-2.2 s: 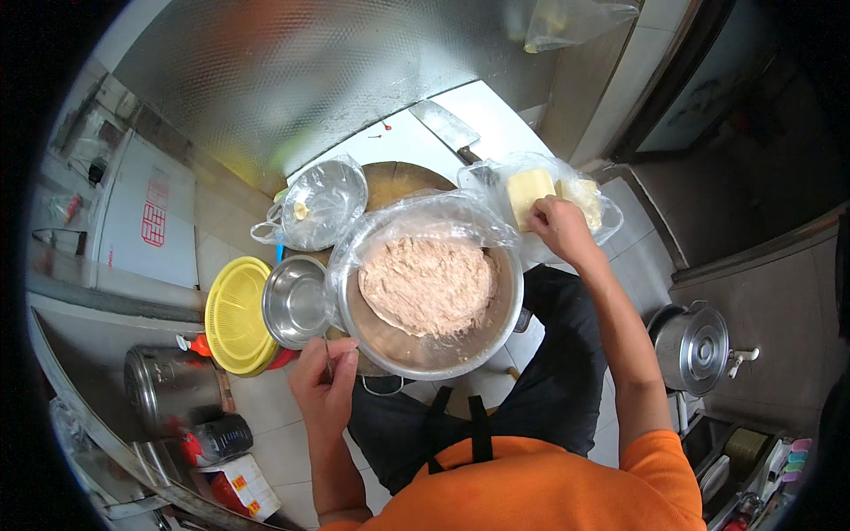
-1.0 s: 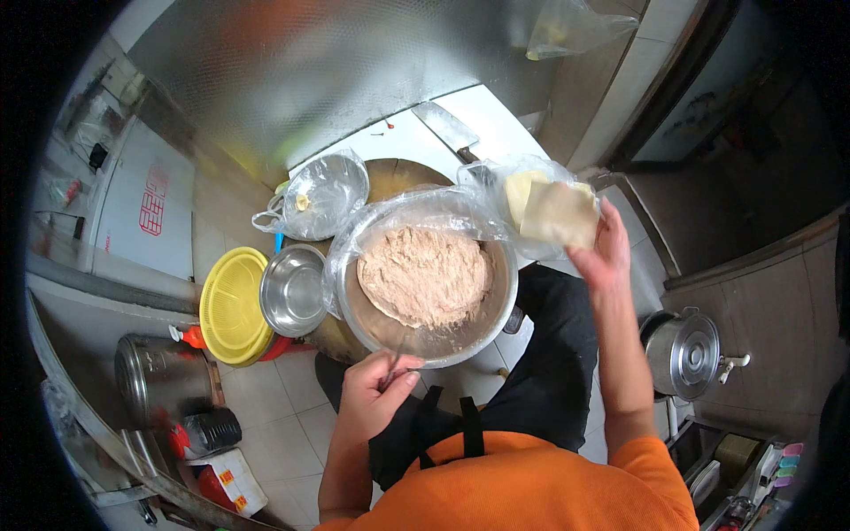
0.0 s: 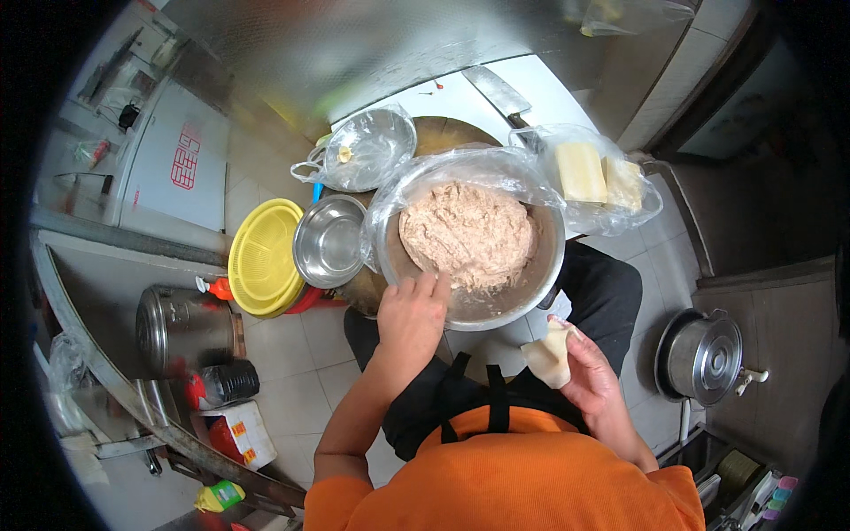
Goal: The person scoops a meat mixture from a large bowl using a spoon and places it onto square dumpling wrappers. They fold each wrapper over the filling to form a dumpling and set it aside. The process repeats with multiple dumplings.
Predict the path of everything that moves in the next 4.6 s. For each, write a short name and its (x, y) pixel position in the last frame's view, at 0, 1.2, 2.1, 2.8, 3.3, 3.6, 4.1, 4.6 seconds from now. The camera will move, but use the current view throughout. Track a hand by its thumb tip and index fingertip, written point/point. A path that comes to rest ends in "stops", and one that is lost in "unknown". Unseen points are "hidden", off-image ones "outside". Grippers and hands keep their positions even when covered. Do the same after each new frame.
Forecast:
metal spoon: (432, 273) (453, 325) (480, 345) (430, 274) (513, 320) (490, 336) (492, 358) (415, 356)
square dumpling wrapper: (549, 356) (537, 349) (546, 327) (553, 350) (544, 325) (549, 322) (533, 350) (535, 324)
left hand: (434, 293)/(439, 273) (447, 343)/(455, 318) (465, 357)/(477, 334) (428, 294)/(433, 268) (474, 341)/(498, 323) (466, 355)/(485, 326) (481, 367)/(510, 351) (471, 354)/(508, 327)
right hand: (570, 336)/(552, 319) (560, 307)/(527, 313) (566, 301)/(536, 305) (582, 314)/(545, 312) (570, 292)/(528, 296) (571, 287)/(526, 294) (554, 331)/(521, 327) (533, 321)/(521, 312)

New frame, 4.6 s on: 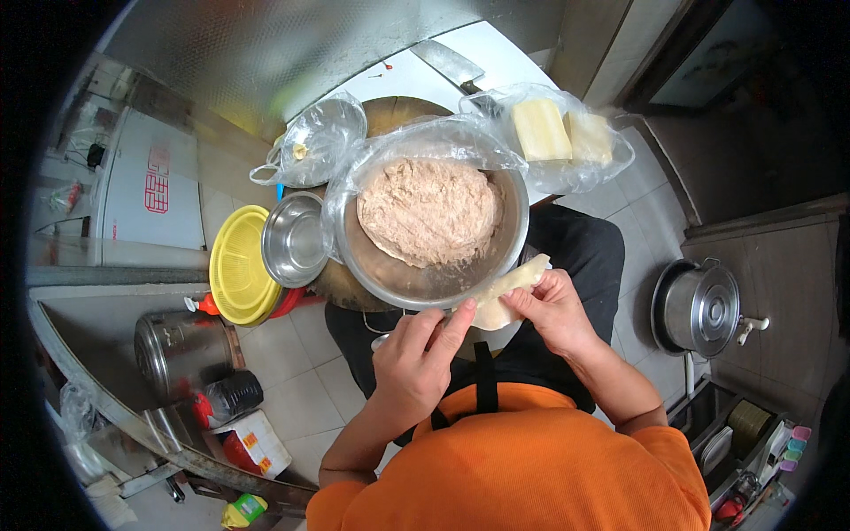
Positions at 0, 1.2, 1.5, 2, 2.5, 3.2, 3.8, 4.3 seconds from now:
metal spoon: (382, 344) (441, 346) (453, 347) (256, 303) (442, 303) (428, 309) (396, 264) (479, 261)
square dumpling wrapper: (505, 295) (505, 302) (491, 327) (486, 321) (489, 312) (490, 281) (476, 235) (477, 248)
left hand: (442, 335)/(474, 302) (470, 346)/(485, 314) (433, 363)/(446, 318) (283, 283)/(286, 271) (419, 319)/(421, 303) (470, 313)/(461, 291) (447, 246)/(439, 239) (454, 265)/(461, 243)
right hand: (502, 292)/(489, 284) (516, 320)/(505, 281) (520, 320)/(512, 311) (489, 305)/(477, 300) (485, 295)/(473, 296) (504, 274)/(489, 253) (491, 232)/(488, 222) (479, 263)/(474, 247)

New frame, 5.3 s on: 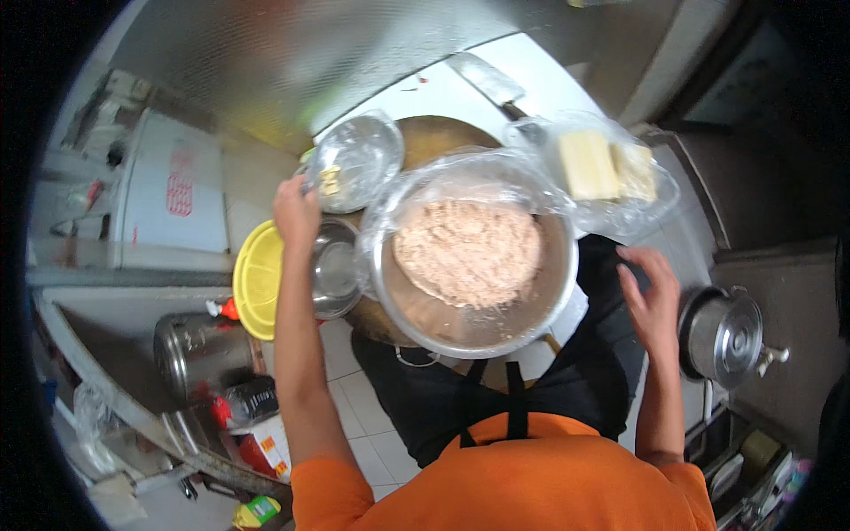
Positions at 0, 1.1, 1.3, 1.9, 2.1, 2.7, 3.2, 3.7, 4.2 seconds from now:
metal spoon: (304, 182) (402, 349) (400, 352) (465, 349) (459, 358) (435, 280) (444, 278) (500, 343) (484, 355)
square dumpling wrapper: (587, 165) (584, 156) (584, 157) (569, 303) (533, 403) (533, 414) (535, 374) (537, 356) (555, 341)
left hand: (310, 189)/(305, 181) (416, 350)/(418, 336) (417, 353)/(417, 338) (484, 349)/(502, 320) (494, 380)/(506, 358) (422, 306)/(426, 277) (437, 308)/(440, 285) (471, 366)/(493, 343) (456, 381)/(477, 358)
right hand: (624, 271)/(625, 253) (584, 181)/(591, 179) (590, 178)/(594, 177) (626, 297)/(586, 263) (614, 398)/(589, 390) (551, 376)/(530, 382) (569, 348)/(536, 340) (572, 329)/(544, 319) (580, 323)/(558, 312)

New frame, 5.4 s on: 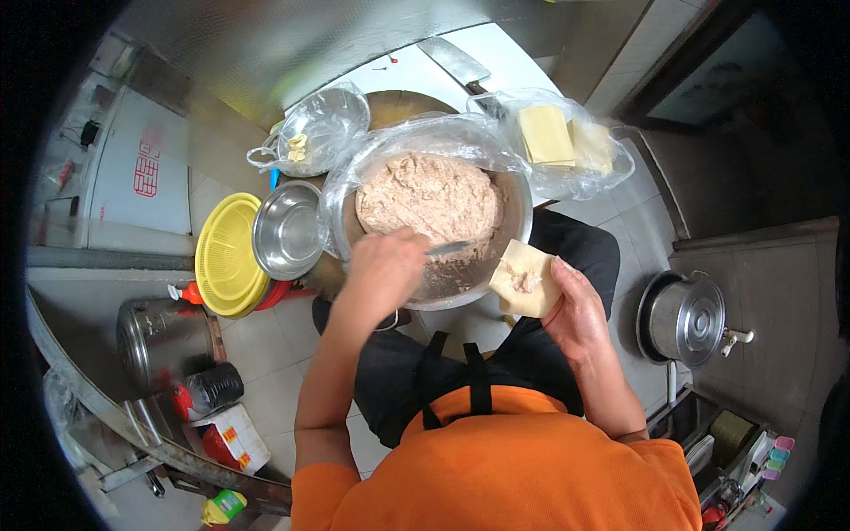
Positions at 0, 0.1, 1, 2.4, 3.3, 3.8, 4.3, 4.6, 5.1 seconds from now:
metal spoon: (436, 251) (402, 241) (444, 260) (386, 333) (450, 343) (464, 325) (467, 341) (342, 300) (288, 249)
square dumpling wrapper: (525, 280) (531, 281) (515, 278) (506, 293) (510, 295) (506, 297) (486, 335) (533, 290) (504, 312)
left hand: (418, 259)/(419, 251) (396, 256)/(396, 247) (431, 262)/(428, 261) (439, 327)/(474, 295) (463, 340)/(477, 312) (466, 334)/(476, 309) (465, 353)/(475, 324) (332, 318)/(338, 297) (277, 276)/(281, 258)
right hand: (559, 255)/(530, 257) (564, 256)/(535, 258) (551, 255)/(525, 254) (504, 290)/(493, 275) (512, 299)/(500, 273) (517, 324)/(539, 250) (511, 335)/(507, 326) (548, 298)/(554, 294) (509, 305)/(499, 289)

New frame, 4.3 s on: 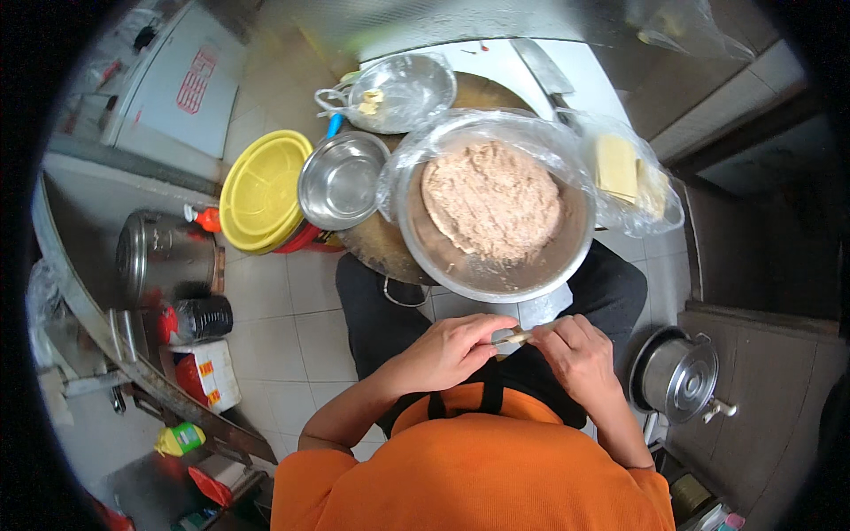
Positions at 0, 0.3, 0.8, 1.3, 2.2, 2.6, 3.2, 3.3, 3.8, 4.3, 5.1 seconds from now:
metal spoon: (499, 339) (387, 265) (338, 198) (504, 302) (504, 270) (570, 264) (531, 263) (523, 267) (338, 94) (355, 150) (396, 266)
square dumpling wrapper: (519, 337) (572, 306) (539, 320) (538, 319) (556, 271) (578, 234) (529, 273) (520, 279) (370, 103) (382, 111) (382, 111)
left hand: (494, 350)/(513, 325) (371, 281)/(384, 261) (319, 222)/(328, 205) (476, 309)/(483, 296) (532, 261)/(538, 267) (554, 248)/(568, 238) (524, 270)/(529, 254) (513, 266)/(517, 251) (367, 107)/(356, 108) (373, 154)/(367, 138) (420, 274)/(423, 250)
right hand: (541, 344)/(541, 334) (584, 318)/(591, 315) (546, 315)/(539, 296) (548, 310)/(535, 301) (577, 274)/(573, 262) (564, 239)/(568, 231) (539, 286)/(541, 267) (539, 292)/(541, 263) (634, 295)/(639, 269) (619, 206)/(627, 199) (607, 182)/(614, 185)

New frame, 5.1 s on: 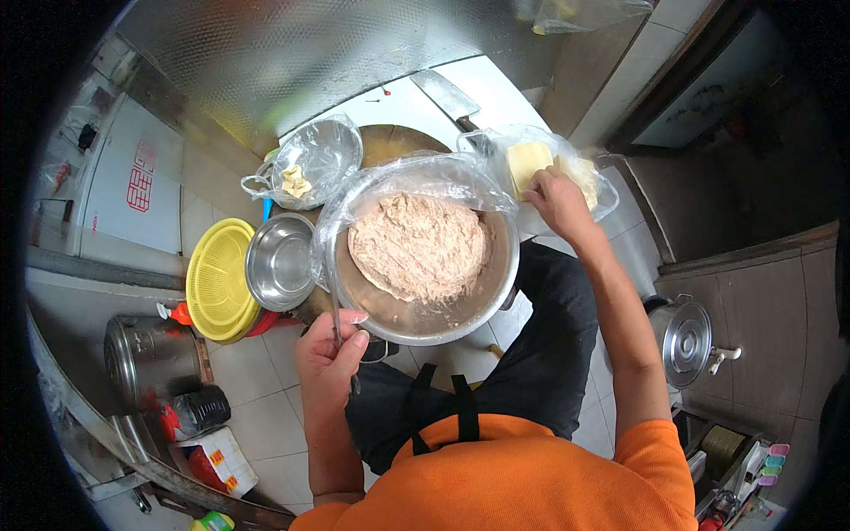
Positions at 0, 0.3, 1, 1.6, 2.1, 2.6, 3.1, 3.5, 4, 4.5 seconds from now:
metal spoon: (339, 335) (342, 339) (353, 333) (457, 335) (429, 276) (408, 259) (461, 319) (460, 337) (468, 340) (459, 331)
square dumpling wrapper: (529, 165) (529, 166) (569, 154) (552, 342) (499, 365) (491, 357) (504, 330) stops
left hand: (362, 336)/(359, 314) (365, 339)/(363, 317) (374, 346)/(377, 324) (492, 334)/(495, 323) (417, 297)/(419, 275) (389, 286)/(397, 260) (431, 340)/(451, 314) (441, 362)/(462, 334) (450, 363)/(456, 341) (435, 352)/(447, 329)
right hand: (529, 190)/(538, 189) (534, 186)/(541, 187) (596, 140)/(576, 141) (645, 300)/(555, 287) (504, 350)/(481, 347) (503, 334)/(477, 331) (532, 304)/(505, 299) (519, 307)/(489, 298) (526, 309)/(490, 298) (526, 306)/(496, 296)

